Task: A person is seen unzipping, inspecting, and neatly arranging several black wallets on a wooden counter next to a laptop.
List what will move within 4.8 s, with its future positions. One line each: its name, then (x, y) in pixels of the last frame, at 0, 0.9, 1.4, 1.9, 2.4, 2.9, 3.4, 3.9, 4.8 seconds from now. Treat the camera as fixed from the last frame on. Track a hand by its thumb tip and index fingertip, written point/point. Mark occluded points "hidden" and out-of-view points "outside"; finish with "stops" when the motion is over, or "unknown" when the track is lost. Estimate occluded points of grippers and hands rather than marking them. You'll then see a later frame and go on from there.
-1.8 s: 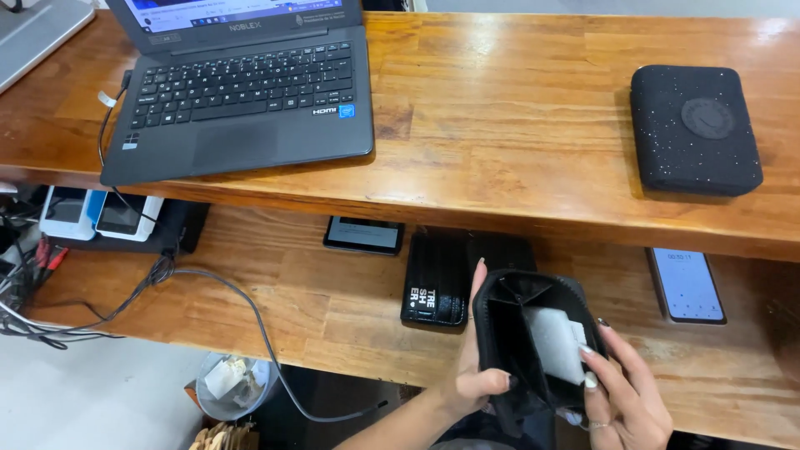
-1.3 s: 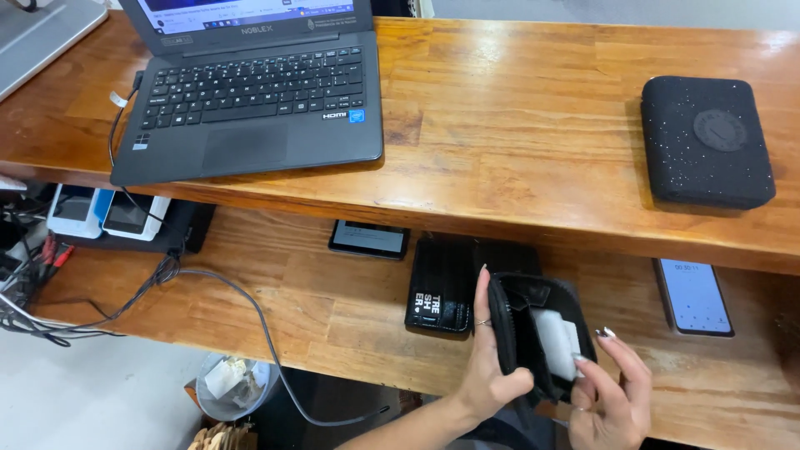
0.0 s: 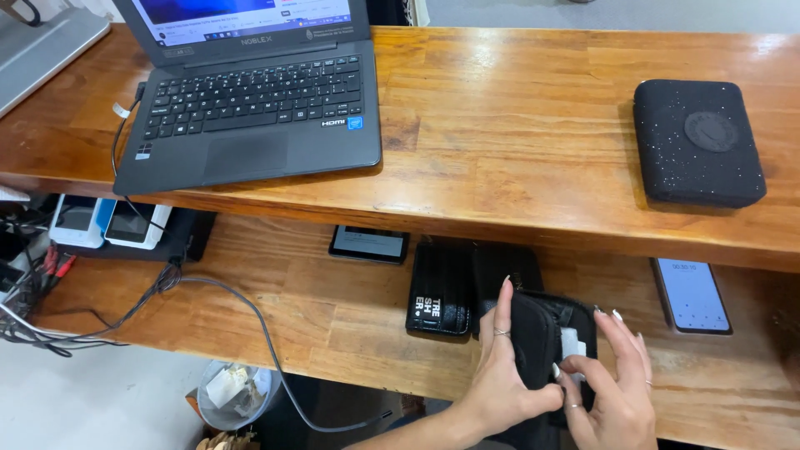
black speckled zip wallet: (550, 356) (550, 351) (562, 348) (564, 368) (559, 364) (592, 336) (581, 345) (590, 340) (556, 360)
left hand: (557, 386)/(504, 281) (565, 357)/(510, 269) (560, 392)/(522, 267) (553, 409)/(546, 287) (539, 374)/(544, 297) (566, 386)/(549, 363) (543, 364)/(545, 370) (541, 360)/(594, 318) (558, 344)/(539, 269)
right hand: (568, 372)/(564, 369) (565, 389)/(572, 385) (577, 384)/(577, 381) (572, 384)/(569, 379) (575, 376)/(577, 376) (589, 359)/(587, 358) (606, 333)/(612, 334) (624, 339)/(625, 343) (579, 353)/(580, 345)

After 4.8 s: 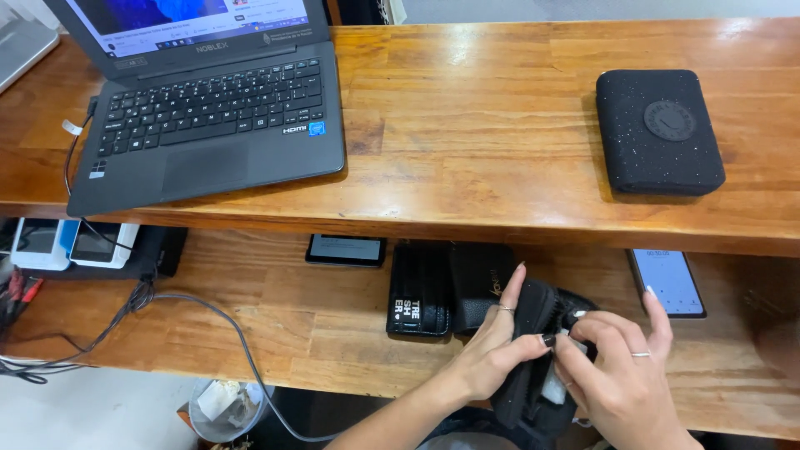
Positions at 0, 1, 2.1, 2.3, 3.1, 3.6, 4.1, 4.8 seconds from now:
black speckled zip wallet: (540, 356) (538, 331) (530, 372) (538, 383) (483, 383) (489, 369) (528, 373) (504, 358)
left hand: (540, 340)/(520, 264) (521, 325)/(476, 252) (531, 403)/(535, 344) (533, 407)/(548, 366) (456, 396)/(491, 360) (488, 390)/(485, 349) (513, 391)/(522, 360) (510, 323)/(484, 277)
right hand: (562, 347)/(562, 340) (570, 381)/(599, 334) (623, 391)/(624, 415) (614, 398)/(624, 421) (557, 368)/(563, 378) (562, 359)/(579, 351) (586, 350)/(610, 341) (524, 398)/(548, 322)

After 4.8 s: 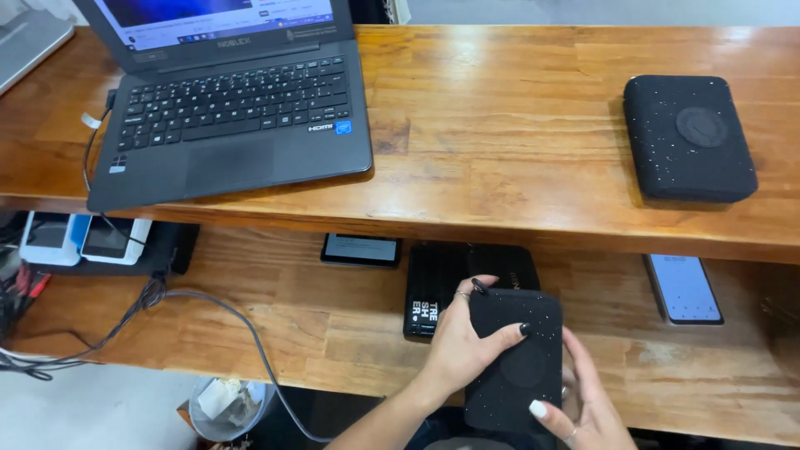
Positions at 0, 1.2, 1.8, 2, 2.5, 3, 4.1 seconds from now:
black speckled zip wallet: (515, 363) (437, 300) stops
black speckled zip wallet: (689, 138) (681, 147) (552, 324) (548, 342) (521, 375) (531, 338) (560, 349)
left hand: (523, 329)/(495, 282) (439, 338)/(416, 294) (556, 346)/(542, 305) (548, 347)/(548, 311) (539, 361)/(517, 327) (522, 292)/(519, 309) (521, 329)/(520, 306)
right hand: (536, 403)/(558, 327) (649, 180)/(741, 152) (543, 381)/(596, 334) (610, 391)/(641, 353) (564, 321)/(549, 315) (574, 358)/(586, 357) (590, 402)/(621, 349)

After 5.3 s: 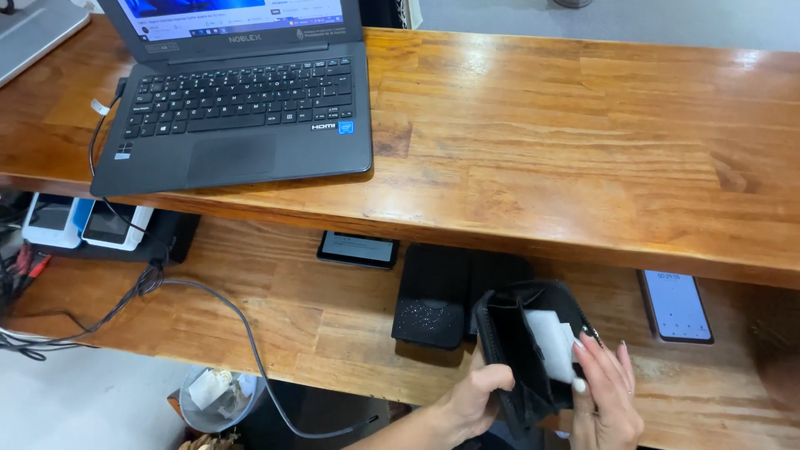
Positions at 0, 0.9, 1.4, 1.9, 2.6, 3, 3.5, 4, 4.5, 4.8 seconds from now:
black speckled zip wallet: (535, 352) (549, 347) (550, 362) (548, 364) (555, 351) (547, 352) (532, 356) (536, 353) (543, 353) (521, 333)
left hand: (511, 382)/(520, 341) (539, 374)/(491, 285) (550, 377)/(509, 290) (536, 351)/(514, 282) (527, 333)/(520, 273) (510, 342)/(520, 272) (503, 343)/(528, 305) (509, 334)/(511, 307) (532, 358)/(527, 318) (511, 336)/(504, 307)
right hand: (581, 380)/(577, 348) (560, 349)/(562, 342) (569, 347)/(565, 348) (558, 359)/(562, 353) (546, 397)/(569, 385) (602, 419)/(638, 371) (524, 420)/(534, 364) (530, 412)/(534, 360) (586, 396)/(611, 351) (546, 399)/(565, 347)

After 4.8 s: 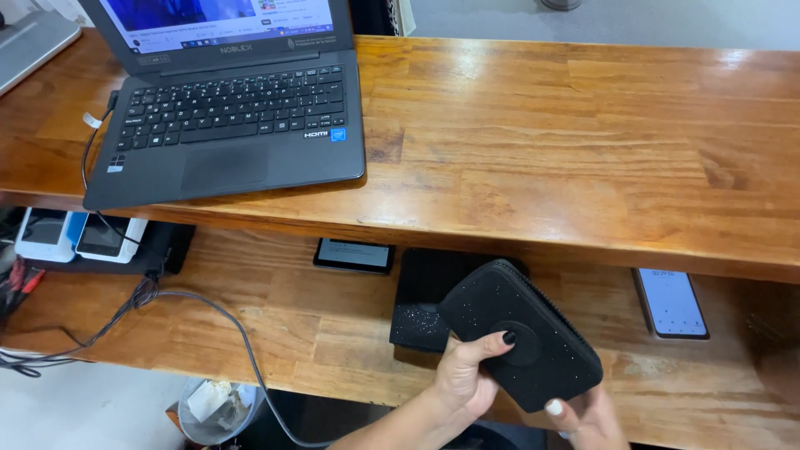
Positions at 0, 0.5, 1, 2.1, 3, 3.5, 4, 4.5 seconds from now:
black speckled zip wallet: (520, 335) (523, 352) (541, 403) (422, 318) (425, 302) stops
black leather wallet with gold logo: (490, 259) (490, 259) (490, 259) (490, 259) (496, 318) (492, 380) (478, 420) (495, 377)
left hand: (510, 338)/(503, 310) (518, 369)/(515, 333) (519, 426)/(552, 373) (425, 337)/(399, 280) (466, 350)/(443, 287) (514, 369)/(497, 318) (521, 404)/(501, 388) (513, 339)/(507, 339)
right hand: (548, 401)/(564, 347) (625, 374)/(614, 403) (567, 404)/(578, 436) (491, 329)/(516, 276) (505, 317)/(545, 285) (551, 373)/(574, 332) (551, 349)/(523, 342) (598, 358)/(599, 360)

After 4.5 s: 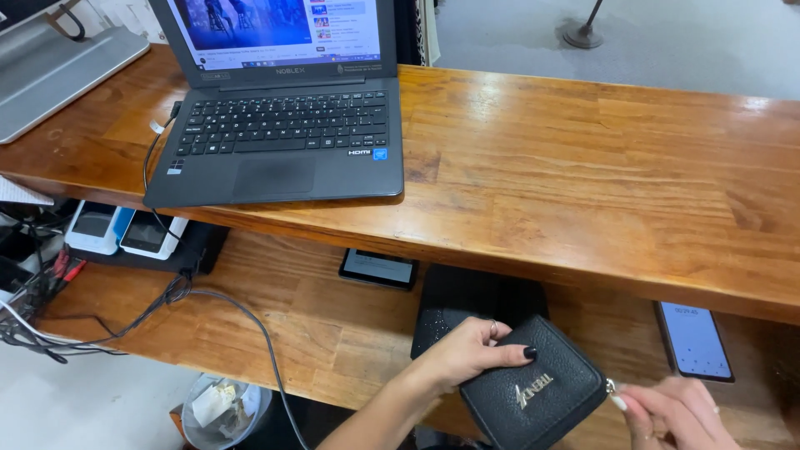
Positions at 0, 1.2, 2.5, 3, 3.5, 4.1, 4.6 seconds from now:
black leather wallet with gold logo: (534, 385) (554, 376) (575, 379) (575, 377) (575, 381) (556, 392) (567, 403)
left hand: (535, 361)/(527, 361) (522, 350)/(520, 319) (561, 430)/(509, 312) (559, 432)/(511, 314) (552, 424)/(518, 312) (520, 382)/(534, 322) (526, 396)/(560, 351)
right hand: (620, 386)/(621, 389) outside/(554, 402) (584, 373)/(606, 364) (584, 378)/(585, 373) (593, 384)/(597, 386) (572, 443)/(574, 444) outside/(579, 432)

